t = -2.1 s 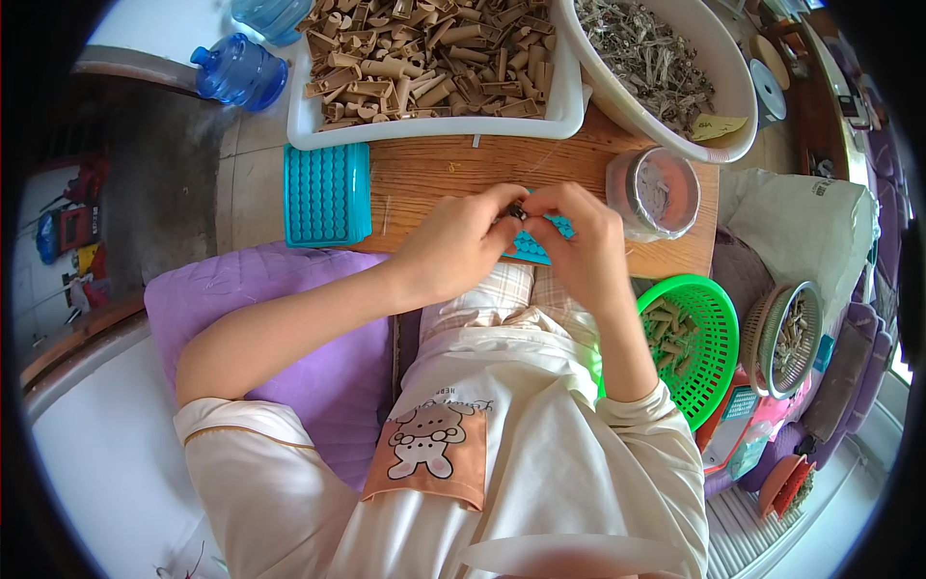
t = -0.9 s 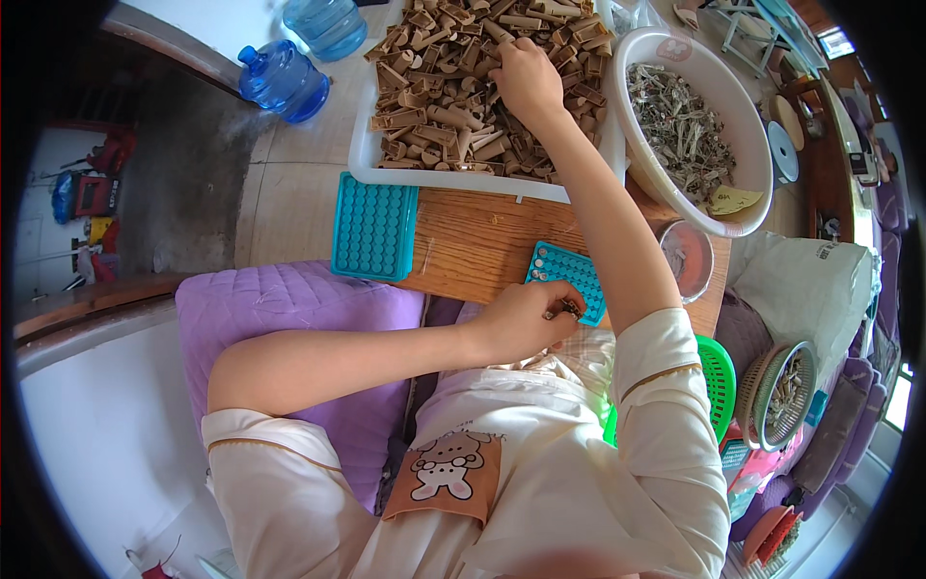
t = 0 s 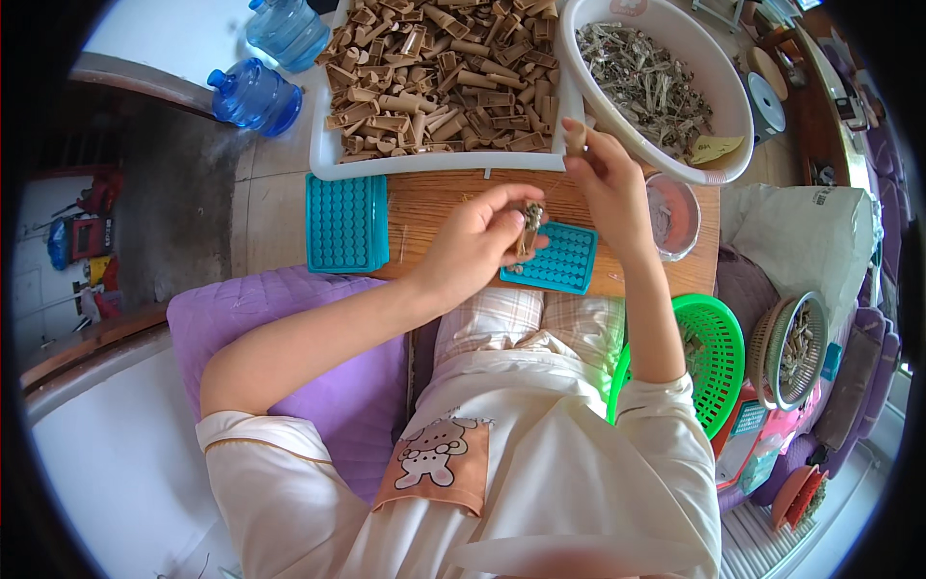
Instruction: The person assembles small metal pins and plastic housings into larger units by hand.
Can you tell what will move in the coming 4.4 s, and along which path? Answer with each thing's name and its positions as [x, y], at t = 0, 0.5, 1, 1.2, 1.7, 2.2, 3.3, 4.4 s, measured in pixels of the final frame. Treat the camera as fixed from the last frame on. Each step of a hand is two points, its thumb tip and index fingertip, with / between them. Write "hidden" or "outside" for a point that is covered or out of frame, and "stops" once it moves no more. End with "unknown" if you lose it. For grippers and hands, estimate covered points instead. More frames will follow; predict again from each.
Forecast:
brown plastic housing half: [527, 236] [541, 197] [533, 199] [532, 198] [539, 231] [520, 216] [517, 225] [529, 240]
brown plastic housing half: [576, 139] [562, 212] [548, 203] [536, 208] [541, 241] [526, 222] [523, 228] [535, 242]
small circuit board with LED wire bundle: [531, 216] [552, 208] hidden hidden hidden hidden [496, 271] [495, 301]
left hand: [524, 218]/[542, 205] [543, 209]/[551, 183] [538, 214]/[543, 185] [545, 222]/[546, 189] [562, 267]/[560, 220] [523, 212]/[534, 197] [514, 197]/[535, 209] [525, 208]/[551, 230]
right hand: [566, 166]/[560, 134] [554, 239]/[566, 210] [531, 227]/[545, 206] [520, 227]/[533, 218] [496, 247]/[502, 237] [608, 238]/[608, 225] [675, 206]/[674, 203] [580, 235]/[583, 230]

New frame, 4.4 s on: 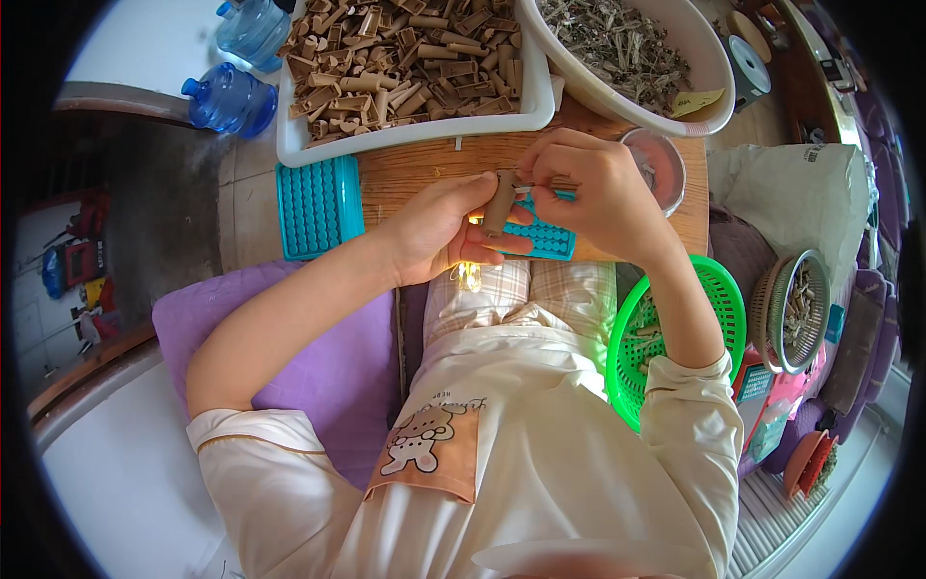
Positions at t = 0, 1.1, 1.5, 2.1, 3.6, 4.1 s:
brown plastic housing half: [498, 204] [493, 217] [491, 214] [532, 240] hidden hidden
brown plastic housing half: [503, 206] [499, 219] [497, 216] [540, 245] hidden hidden
left hand: [488, 170]/[521, 192] [494, 181]/[517, 211] [490, 182]/[508, 214] [536, 261]/[539, 221] [479, 198]/[460, 179] [470, 87]/[477, 84]
right hand: [549, 192]/[551, 186] [530, 208]/[531, 197] [524, 212]/[527, 198] [500, 257]/[523, 212] [676, 298]/[668, 284] [683, 198]/[681, 193]

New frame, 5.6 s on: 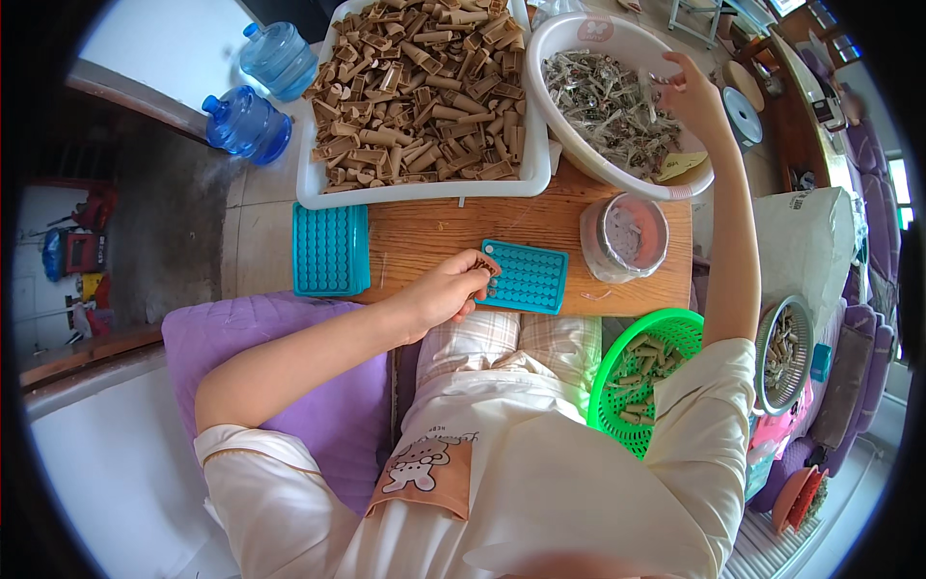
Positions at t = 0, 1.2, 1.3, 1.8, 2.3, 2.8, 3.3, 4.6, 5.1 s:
brown plastic housing half: [483, 266] [469, 243] [471, 243] [465, 237] [480, 281] [482, 306] [474, 281] [466, 239] [451, 219]
small circuit board with LED wire bundle: hidden [575, 186] [571, 199] [536, 234] [539, 271] [544, 287] [555, 291] [511, 242] [513, 222]
small circuit board with LED wire bundle: hidden [579, 146] [570, 156] [561, 193] [556, 210] [553, 212] [562, 230] [583, 257] [583, 255]
left hand: [488, 275]/[497, 277] [506, 256]/[493, 222] [514, 258]/[498, 218] [510, 249]/[503, 206] [511, 288]/[518, 252] [513, 309]/[521, 275] [521, 289]/[516, 267] [475, 210]/[479, 212] [461, 182]/[469, 193]
right hand: [667, 84]/[666, 52] [591, 142]/[589, 132] [578, 158]/[577, 147] [561, 205]/[563, 193] [553, 219]/[562, 202] [549, 221]/[557, 208] [555, 241]/[570, 225] [574, 270]/[586, 256] [575, 268]/[586, 254]

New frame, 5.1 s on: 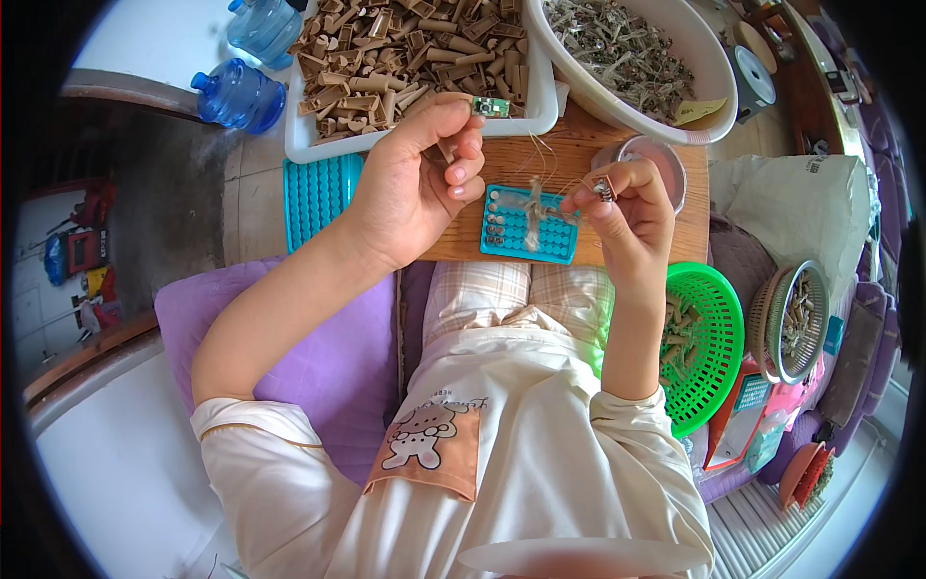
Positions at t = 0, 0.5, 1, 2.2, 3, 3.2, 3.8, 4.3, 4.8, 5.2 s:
brown plastic housing half: [446, 151] [458, 159] hidden [495, 221] [461, 155] [465, 165] [480, 193] [486, 206] [500, 217] [488, 193]
small circuit board with LED wire bundle: [518, 152] [519, 157] [528, 173] [545, 217] [611, 221] [617, 222] [604, 241] [615, 245] [562, 233] [587, 248]
small circuit board with LED wire bundle: [599, 191] [583, 195] [559, 218] [564, 188] [532, 131] [545, 150] [566, 199] [577, 215] [590, 225] [539, 180]
left hand: [455, 109]/[465, 120] [472, 119]/[485, 129] [510, 155]/[518, 165] [524, 215]/[543, 148] [523, 167]/[521, 133] [526, 179]/[534, 157] [531, 201]/[542, 185] [540, 221]/[550, 205] [547, 211]/[547, 175] [547, 215]/[537, 167]
right hand: [591, 205]/[602, 191] [571, 207]/[585, 187] [557, 219]/[567, 203] [551, 222]/[584, 148] [616, 222]/[605, 203] [619, 228]/[609, 203] [591, 237]/[599, 221] [578, 229]/[591, 206] [554, 238]/[533, 200] [572, 222]/[559, 194]

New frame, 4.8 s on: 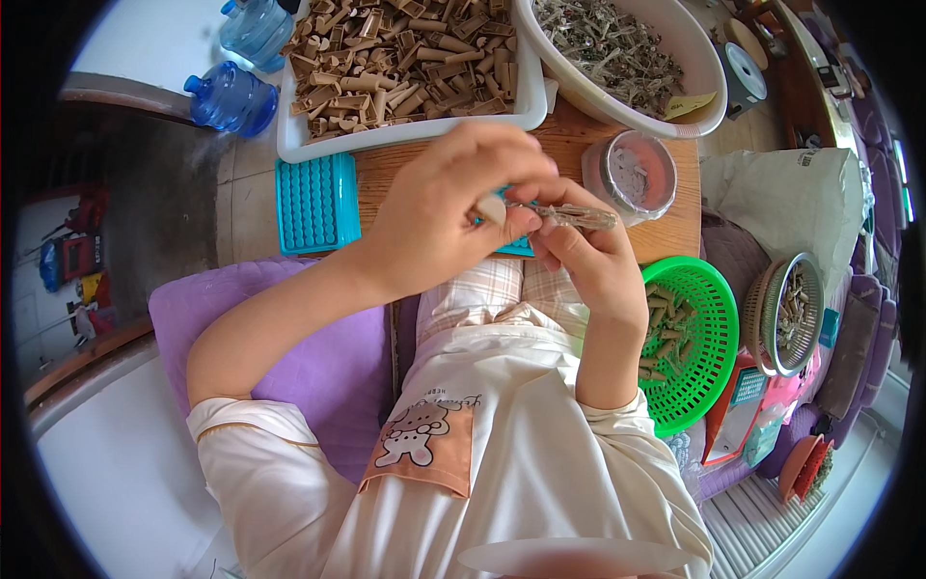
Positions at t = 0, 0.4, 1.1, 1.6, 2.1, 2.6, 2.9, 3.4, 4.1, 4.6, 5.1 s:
brown plastic housing half: [489, 210] [478, 188] [465, 180] [437, 156] [452, 156] [438, 150] [418, 128] [429, 130] [446, 147] stops
small circuit board with LED wire bundle: [551, 226] [576, 239] [573, 196] [567, 203] [549, 217] [551, 208] [563, 216] [562, 212] [564, 219] [568, 219] [565, 207]
small circuit board with LED wire bundle: [579, 217] [528, 174] [493, 172] [504, 116] [548, 169] [511, 110] [491, 71] [536, 135] [560, 156] [555, 150] [561, 158]
left hand: [536, 203]/[536, 167] [536, 208]/[526, 161] [528, 188]/[507, 171] [458, 109]/[461, 115] [507, 159]/[504, 158] [463, 110]/[465, 113] [430, 78]/[434, 76] [477, 119]/[479, 121] [501, 147]/[506, 145] [493, 137]/[504, 134] [503, 147]/[509, 142]
right hand: [544, 231]/[522, 194] [561, 214]/[548, 187] [572, 199]/[554, 195] [557, 212]/[544, 206] [535, 228]/[532, 210] [541, 218]/[538, 200] [549, 216]/[546, 199] [553, 223]/[552, 204] [548, 226]/[550, 208] [552, 218]/[553, 198] [562, 211]/[567, 192]

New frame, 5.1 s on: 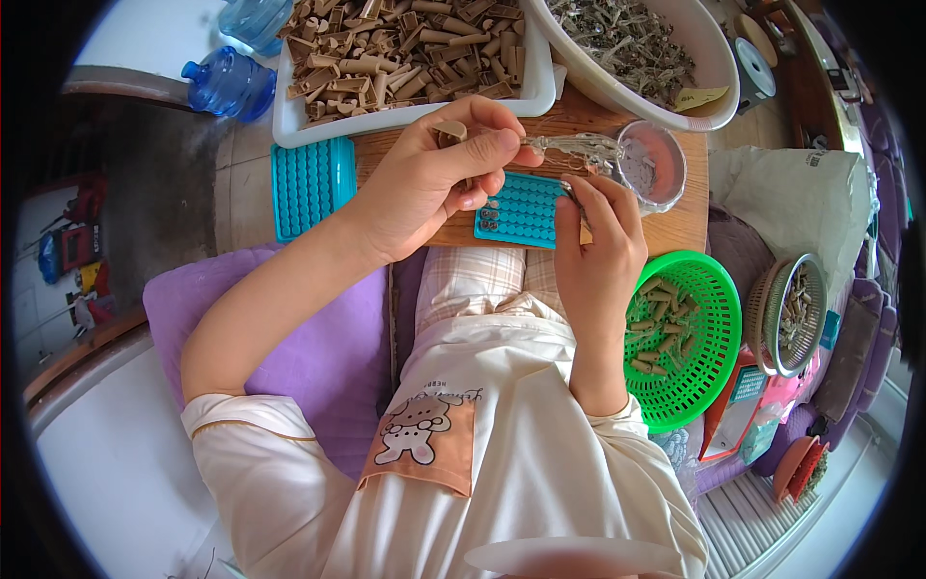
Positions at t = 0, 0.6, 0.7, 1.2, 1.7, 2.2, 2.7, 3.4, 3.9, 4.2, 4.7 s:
brown plastic housing half: [449, 135] [441, 122] [437, 121] [434, 94] [464, 146] [462, 141] [473, 182] [512, 165] [533, 190] [519, 164] [519, 168]
small circuit board with LED wire bundle: [573, 197] [596, 205] [596, 202] [585, 205] [575, 207] [532, 225] [533, 187] [561, 197] [546, 208] [524, 178] [522, 173]
small circuit board with LED wire bundle: [573, 146] [554, 126] [548, 121] [523, 133] [435, 218] [435, 218] hidden hidden hidden hidden hidden
left hand: [510, 132]/[517, 127] [505, 120]/[504, 120] [500, 116]/[500, 115] [478, 99]/[475, 99] [491, 164]/[484, 141] [517, 161]/[519, 156] [544, 211]/[535, 187] [513, 161]/[542, 153] [546, 231]/[557, 159] [532, 194]/[546, 132] [519, 162]/[542, 150]
right hand: [570, 202]/[575, 181] [581, 196]/[588, 177] [582, 196]/[589, 178] [573, 200]/[575, 188] [575, 232]/[571, 216] [544, 266]/[541, 253] [524, 230]/[547, 178] [563, 218]/[572, 192] [554, 227]/[564, 209] [531, 219]/[537, 189] [531, 204]/[532, 183]

